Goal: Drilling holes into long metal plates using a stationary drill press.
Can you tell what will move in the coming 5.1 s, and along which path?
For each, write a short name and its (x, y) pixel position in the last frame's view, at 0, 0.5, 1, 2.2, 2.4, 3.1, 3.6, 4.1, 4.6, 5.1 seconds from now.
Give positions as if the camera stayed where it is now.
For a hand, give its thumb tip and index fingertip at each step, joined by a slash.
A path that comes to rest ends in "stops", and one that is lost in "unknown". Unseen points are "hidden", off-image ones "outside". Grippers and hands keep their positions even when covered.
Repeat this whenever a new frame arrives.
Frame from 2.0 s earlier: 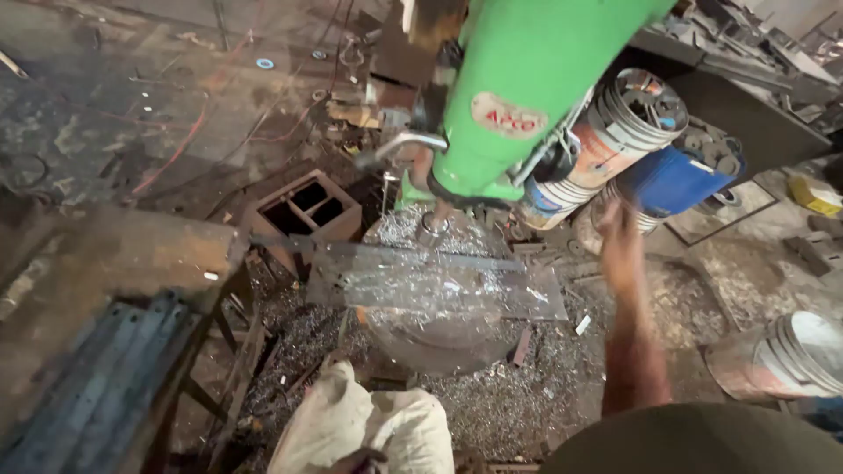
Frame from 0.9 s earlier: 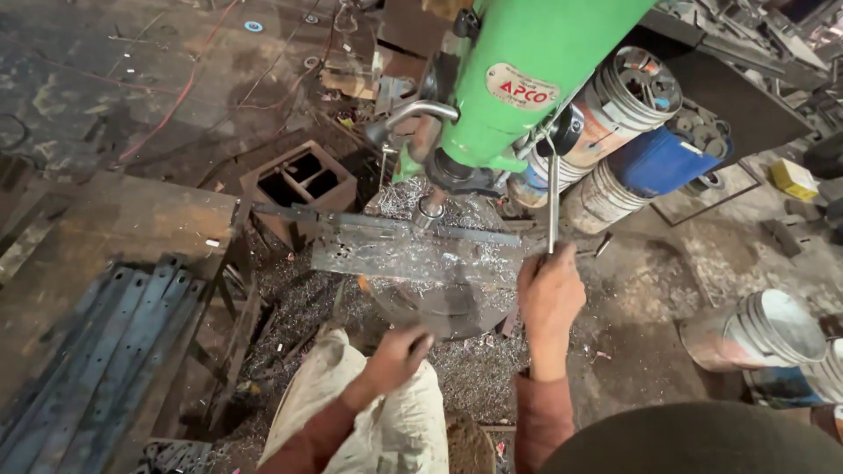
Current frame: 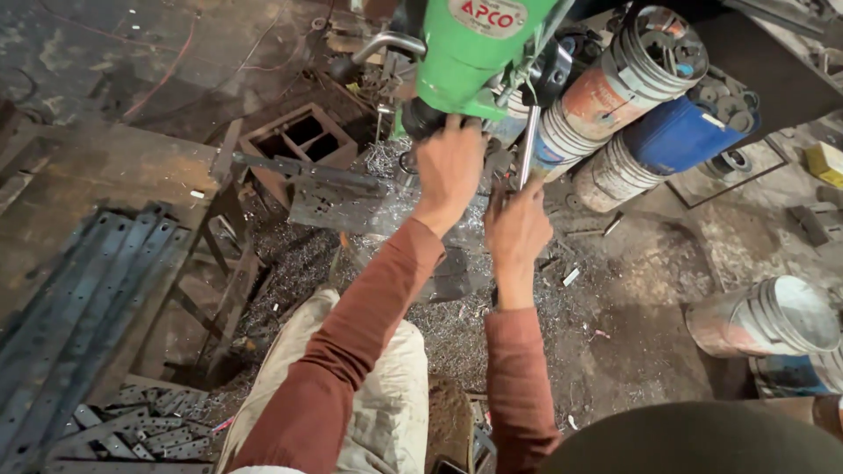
small dark depth-stop nut: hidden hidden hidden (480, 151) (483, 167) (479, 173) (481, 176) (476, 174) (482, 177) (484, 185)
left hand: (485, 137)/(472, 130) (481, 142)/(472, 132) (478, 147)/(468, 132) (488, 154)/(476, 132) (499, 180)/(481, 165) (498, 178)/(475, 151) (494, 170)/(472, 136) (496, 169)/(478, 142) (503, 189)/(480, 154) (504, 194)/(483, 155)
right hand: (501, 181)/(535, 176) (478, 150)/(536, 124) (473, 166)/(526, 133) (488, 159)/(523, 143) (494, 162)/(522, 146) (497, 162)/(522, 149) (488, 169)/(519, 154) (485, 168)/(522, 153) (494, 169)/(526, 147) (486, 172)/(520, 157)

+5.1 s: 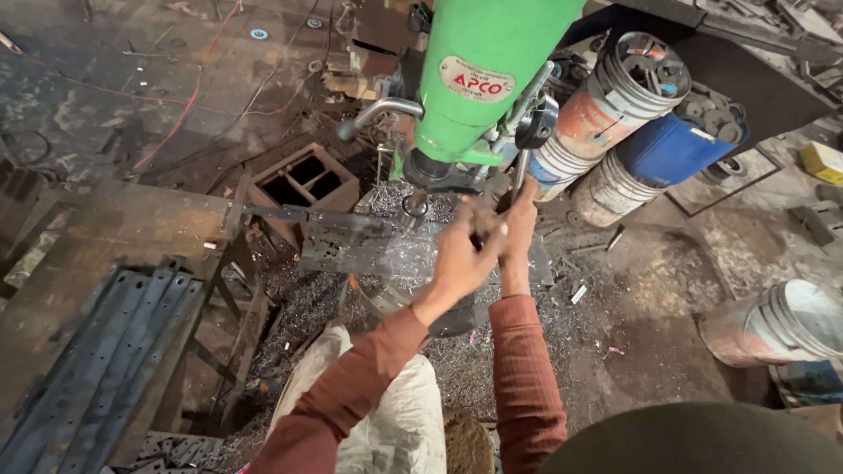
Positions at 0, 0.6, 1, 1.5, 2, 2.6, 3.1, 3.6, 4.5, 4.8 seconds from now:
small dark depth-stop nut: (482, 211) (490, 197) (476, 198) (477, 194) (472, 200) (479, 197) (478, 197) (471, 198) (467, 197) (474, 194)
left hand: (502, 219)/(479, 181) (507, 202)/(478, 159) (497, 202)/(474, 174) (498, 198)/(468, 158) (495, 199)/(475, 169) (501, 201)/(480, 171) (498, 194)/(479, 168) (498, 187)/(476, 166) stops

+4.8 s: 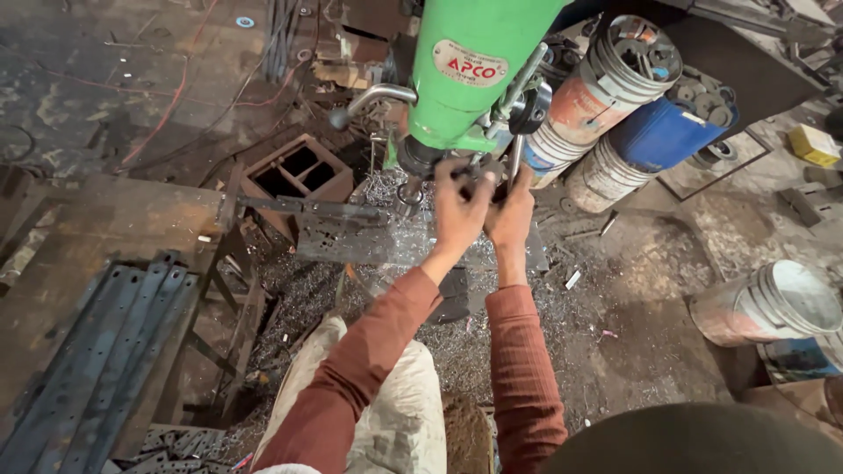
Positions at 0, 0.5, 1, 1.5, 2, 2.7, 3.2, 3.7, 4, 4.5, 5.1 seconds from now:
chrome drill press feed lever: (515, 159) (517, 157) (515, 149) (516, 152) (516, 150) (521, 148) (526, 143) (534, 137) (534, 133) (536, 141) (535, 144)
small dark depth-stop nut: (468, 184) (481, 182) (484, 173) (479, 175) (476, 176) hidden hidden hidden hidden hidden hidden
long blue-grey metal plate: hidden hidden hidden hidden hidden hidden (81, 370) (82, 367) (94, 361) (144, 325) (296, 263)
left hand: (493, 171)/(471, 153) (501, 174)/(476, 149) (504, 167)/(471, 138) (500, 165)/(470, 136) (490, 170)/(471, 141) (484, 162)/(475, 143) (191, 411)/(186, 397) (102, 380)/(66, 383) (101, 372)/(64, 370) (154, 335)/(155, 308) (294, 276)/(325, 261)
right hand: (485, 177)/(513, 162) (493, 174)/(513, 160) (490, 175)/(507, 160) (494, 171)/(511, 155) (490, 172)/(511, 161) (497, 181)/(513, 174) (512, 179)/(517, 177) (516, 178)/(525, 172) (509, 172)/(523, 167) stops

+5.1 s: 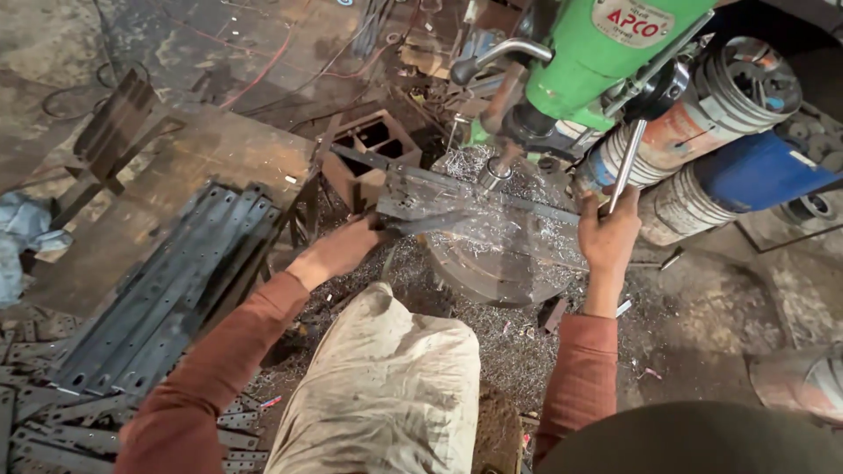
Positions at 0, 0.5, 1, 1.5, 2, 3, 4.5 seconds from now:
long blue-grey metal plate: (371, 230) (378, 203) (348, 218) (408, 277) (452, 284) (393, 196) (423, 185)
left hand: (366, 242)/(397, 235) (383, 201)/(385, 191) (356, 230)/(370, 224) (412, 279)/(433, 254) (460, 283)/(451, 272) (409, 199)/(416, 186) (391, 183)/(409, 173)

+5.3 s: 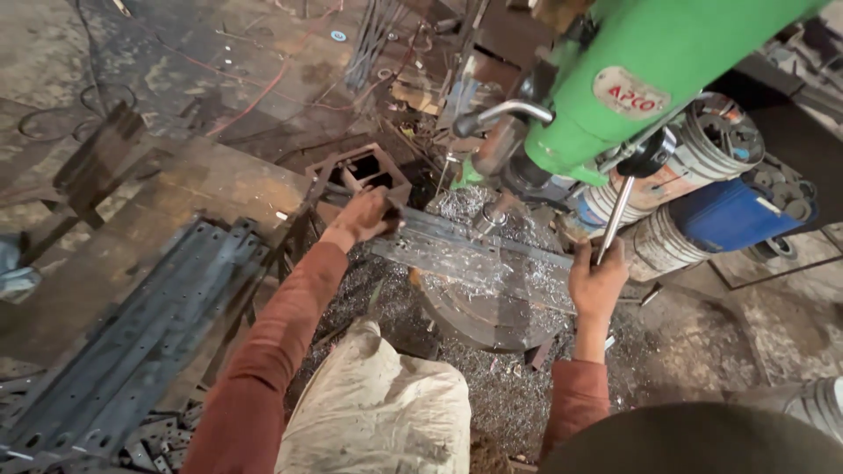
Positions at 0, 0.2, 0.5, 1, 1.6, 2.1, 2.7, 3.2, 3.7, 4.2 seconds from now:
long blue-grey metal plate: (415, 224) (438, 230) (438, 230) (438, 230) (438, 230) (438, 230) (417, 224) (418, 225) (418, 236) (414, 238)
left hand: (393, 215)/(388, 205) (423, 139)/(417, 140) (534, 16)/outside (552, 19)/outside (548, 12)/outside (474, 25)/(465, 22) (415, 237)/(412, 224) (407, 241)/(397, 233) (413, 255)/(407, 243) (383, 232)/(379, 221)

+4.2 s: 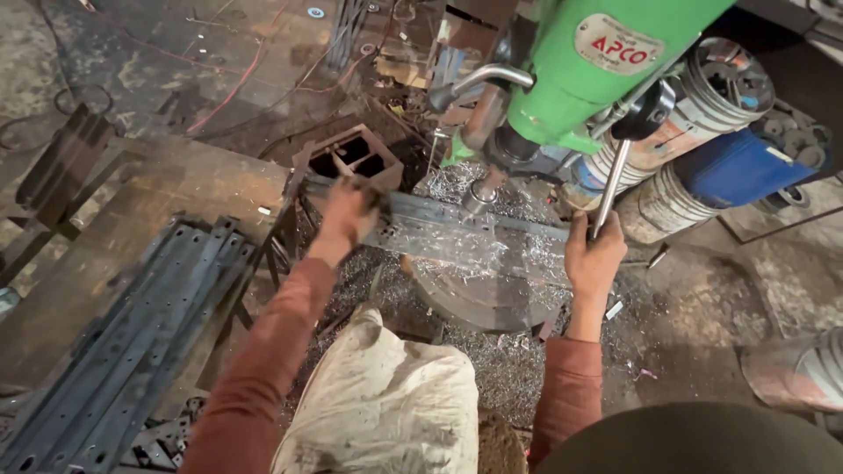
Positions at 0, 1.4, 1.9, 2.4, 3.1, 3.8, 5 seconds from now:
long blue-grey metal plate: (406, 208) (420, 222) (427, 228) (393, 217) (33, 264) hidden hidden
long blue-grey metal plate: hidden hidden hidden hidden hidden (221, 238) (396, 206)
left hand: (379, 206)/(375, 195) (379, 226)/(375, 197) (385, 221)/(372, 194) (376, 218)/(369, 196) outside (223, 252)/(214, 234) (379, 212)/(380, 204)
right hand: (584, 212)/(589, 219) (584, 207)/(585, 219) (585, 210)/(589, 221) (585, 224)/(595, 235) (581, 219)/(592, 225) (580, 221)/(593, 230) (579, 226)/(593, 237)

